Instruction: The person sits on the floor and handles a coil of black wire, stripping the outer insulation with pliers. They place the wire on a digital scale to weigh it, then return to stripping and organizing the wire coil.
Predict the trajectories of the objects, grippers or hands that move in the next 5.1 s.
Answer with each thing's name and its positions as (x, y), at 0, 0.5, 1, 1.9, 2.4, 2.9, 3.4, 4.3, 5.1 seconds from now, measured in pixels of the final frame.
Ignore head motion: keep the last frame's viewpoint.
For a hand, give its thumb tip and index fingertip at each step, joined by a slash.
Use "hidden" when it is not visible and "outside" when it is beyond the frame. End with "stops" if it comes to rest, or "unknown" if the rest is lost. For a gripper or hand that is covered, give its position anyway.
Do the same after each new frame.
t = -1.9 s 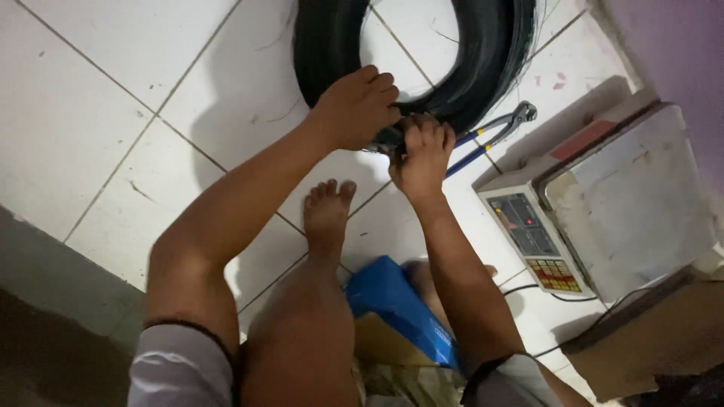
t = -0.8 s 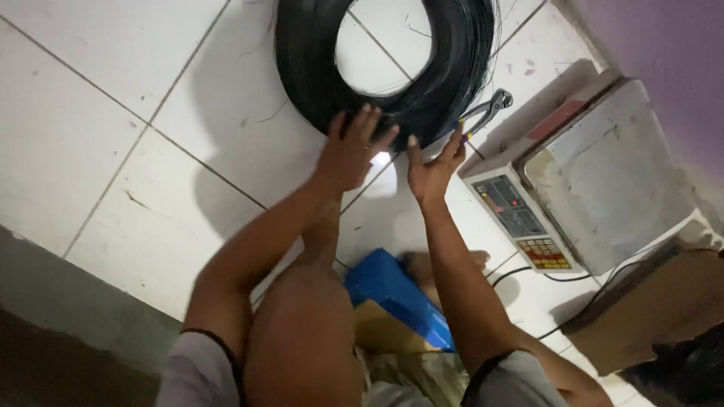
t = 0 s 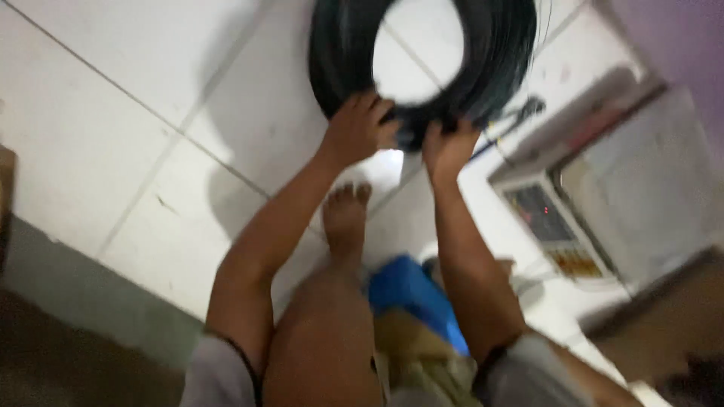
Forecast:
coil of black wire: (420, 45) (418, 54) (404, 62) (401, 53) (401, 56) (403, 58) (405, 60) (403, 57) (404, 39)
left hand: (394, 128)/(393, 116) (394, 134)/(391, 123) (386, 145)/(381, 145) (365, 126)/(358, 118) (361, 129)/(367, 122) (365, 143)/(365, 118) (373, 134)/(366, 130) (379, 147)/(368, 123) (377, 101)/(386, 95)
right hand: (437, 125)/(450, 114) (427, 158)/(438, 123) (420, 168)/(417, 122) (443, 137)/(435, 136) (403, 145)/(399, 128) (425, 155)/(410, 134) (435, 140)/(440, 140) (402, 147)/(410, 140) (409, 132)/(411, 97)

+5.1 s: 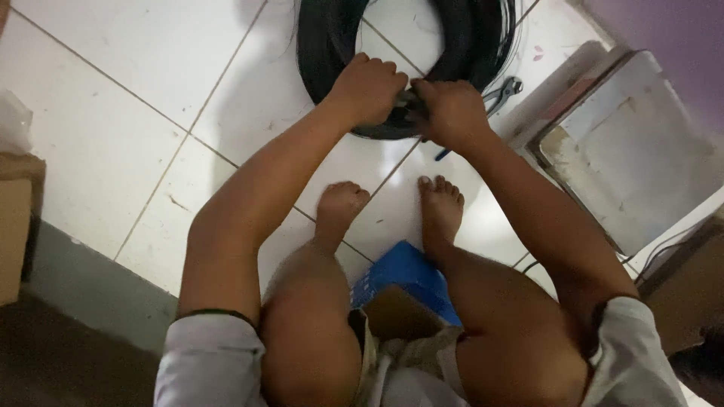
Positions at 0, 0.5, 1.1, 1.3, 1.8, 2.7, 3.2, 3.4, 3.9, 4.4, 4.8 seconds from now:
coil of black wire: (405, 29) (409, 36) (409, 43) (402, 42) (404, 48) (396, 39) (390, 39) (387, 40) (380, 42) (393, 36) (403, 28)
blue-handled pliers: (494, 102) (494, 102) (494, 102) (494, 102) (494, 102) (494, 102) (494, 102) (494, 102) (497, 113) (524, 109) (469, 80)
left hand: (384, 94)/(391, 87) (399, 98)/(393, 101) (404, 122)/(388, 116) (388, 132)/(371, 128) (391, 134)/(386, 123) (413, 122)/(401, 109) (449, 143)/(461, 123) (459, 138)/(474, 121) (440, 154)/(479, 116) (443, 136)/(469, 86) (386, 97)/(389, 89)
right hand: (420, 119)/(419, 84) (429, 95)/(419, 98) (421, 122)/(432, 117) (427, 130)/(440, 125) (419, 125)/(427, 123) (421, 117)/(426, 96) (474, 129)/(500, 95) (462, 132)/(496, 105) (460, 128)/(498, 123) (493, 115)/(501, 113) (455, 104)/(469, 86)

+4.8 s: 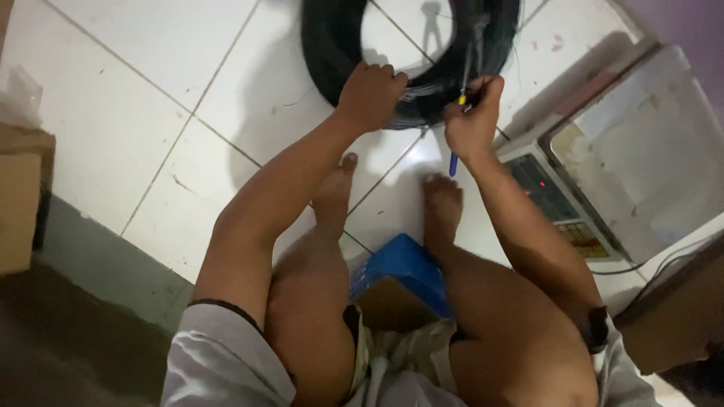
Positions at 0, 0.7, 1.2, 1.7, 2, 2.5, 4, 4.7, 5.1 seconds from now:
coil of black wire: (408, 27) (419, 14) (422, 10) (409, 26) (409, 29) (418, 31) (414, 30) (408, 26) (406, 30)
blue-handled pliers: (469, 81) (457, 44) (446, 45) (450, 60) (454, 63) (519, 74) (505, 84) stops
left hand: (389, 96)/(392, 88) (412, 87)/(422, 53) (395, 57)/(398, 48) (410, 109)/(400, 100) (400, 132)/(390, 110) (475, 107)/(503, 66) (393, 99)/(391, 97) (405, 99)/(405, 89) (401, 108)/(409, 99)
right hand: (457, 106)/(471, 88) (448, 74)/(481, 28) (441, 73)/(462, 29) (450, 89)/(464, 47) (445, 85)/(474, 43) (502, 75)/(538, 64) (405, 134)/(410, 101) (436, 114)/(453, 102) (436, 116)/(453, 98)

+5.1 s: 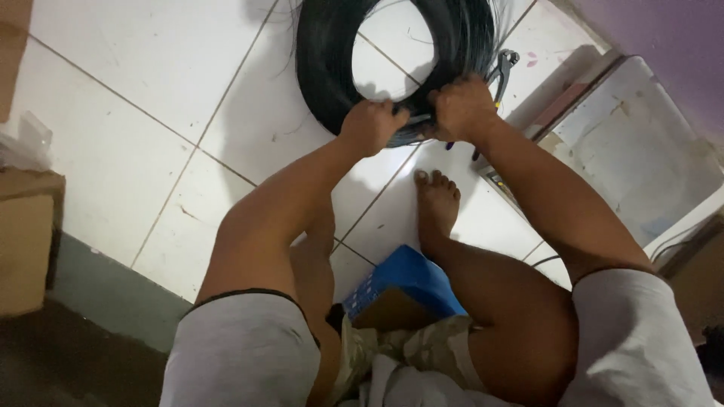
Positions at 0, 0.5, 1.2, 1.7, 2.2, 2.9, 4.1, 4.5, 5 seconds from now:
left hand: (394, 121)/(401, 112) (385, 104)/(385, 99) (393, 117)/(381, 119) (385, 106)/(391, 113) (392, 109)/(383, 115) (392, 120)/(380, 127) (387, 122)/(377, 129) (406, 114)/(401, 108) (406, 61)/(397, 66)
right hand: (429, 126)/(443, 108) (422, 129)/(430, 96) (432, 107)/(442, 93) (430, 112)/(436, 112) (444, 113)/(434, 110) (431, 118)/(441, 123) (437, 124)/(435, 122) (415, 119)/(423, 111) (431, 76)/(438, 74)

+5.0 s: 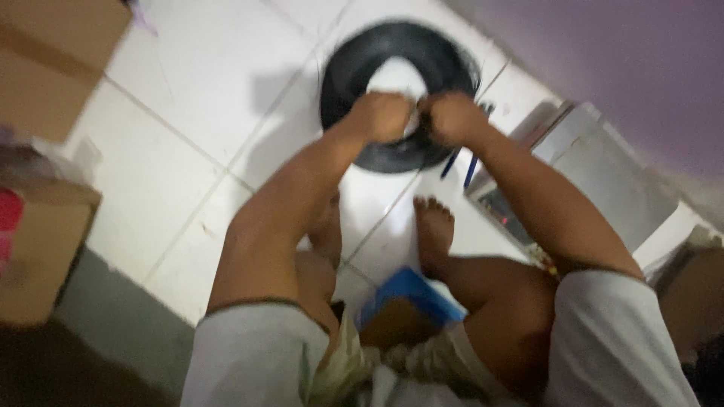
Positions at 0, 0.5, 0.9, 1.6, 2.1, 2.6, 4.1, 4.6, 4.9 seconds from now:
coil of black wire: (398, 95) (411, 94) (414, 92) (401, 90) (403, 92) stops
left hand: (406, 113)/(398, 117) (411, 114)/(410, 117) (408, 122)/(417, 116) (398, 156)/(400, 148) (400, 150)/(396, 152) (408, 150)/(404, 143) (413, 147)/(406, 150) (405, 133)/(396, 139) (403, 142)/(387, 151)
right hand: (427, 126)/(433, 125) (429, 118)/(433, 119) (439, 122)/(444, 126) (435, 133)/(435, 142) (435, 131)/(435, 144) (442, 139)/(436, 131) (445, 127)/(451, 133) (435, 136)/(438, 137) (431, 137)/(444, 144)

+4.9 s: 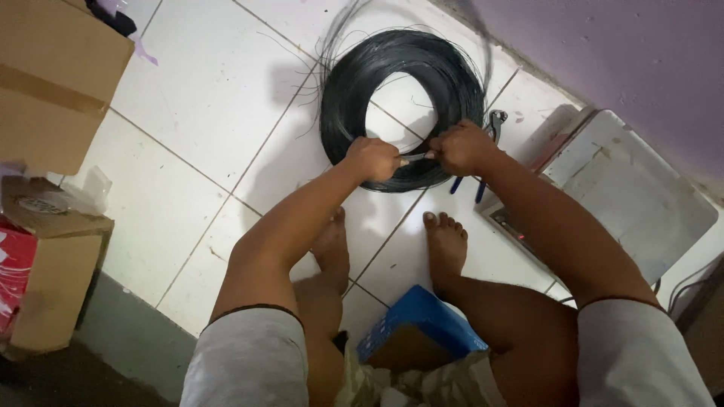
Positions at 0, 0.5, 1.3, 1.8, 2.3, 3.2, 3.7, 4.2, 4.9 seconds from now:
coil of black wire: (402, 109) (397, 109) (396, 108) (396, 112) (391, 116) (390, 114) (391, 116) stops
left hand: (401, 157)/(386, 166) (398, 174)/(395, 166) (394, 170)/(387, 173) (391, 166)/(391, 165) (402, 184)/(394, 175) (390, 191)/(392, 166) (386, 170)/(381, 174) (385, 174)/(383, 173) (392, 177)/(389, 173)
right hand: (428, 152)/(442, 157) (435, 157)/(451, 164) (439, 164)/(442, 165) (432, 182)/(434, 166) (436, 155)/(443, 153) (437, 169)/(446, 161) (436, 175)/(441, 171) (431, 183)/(436, 175) (439, 168)/(445, 165)

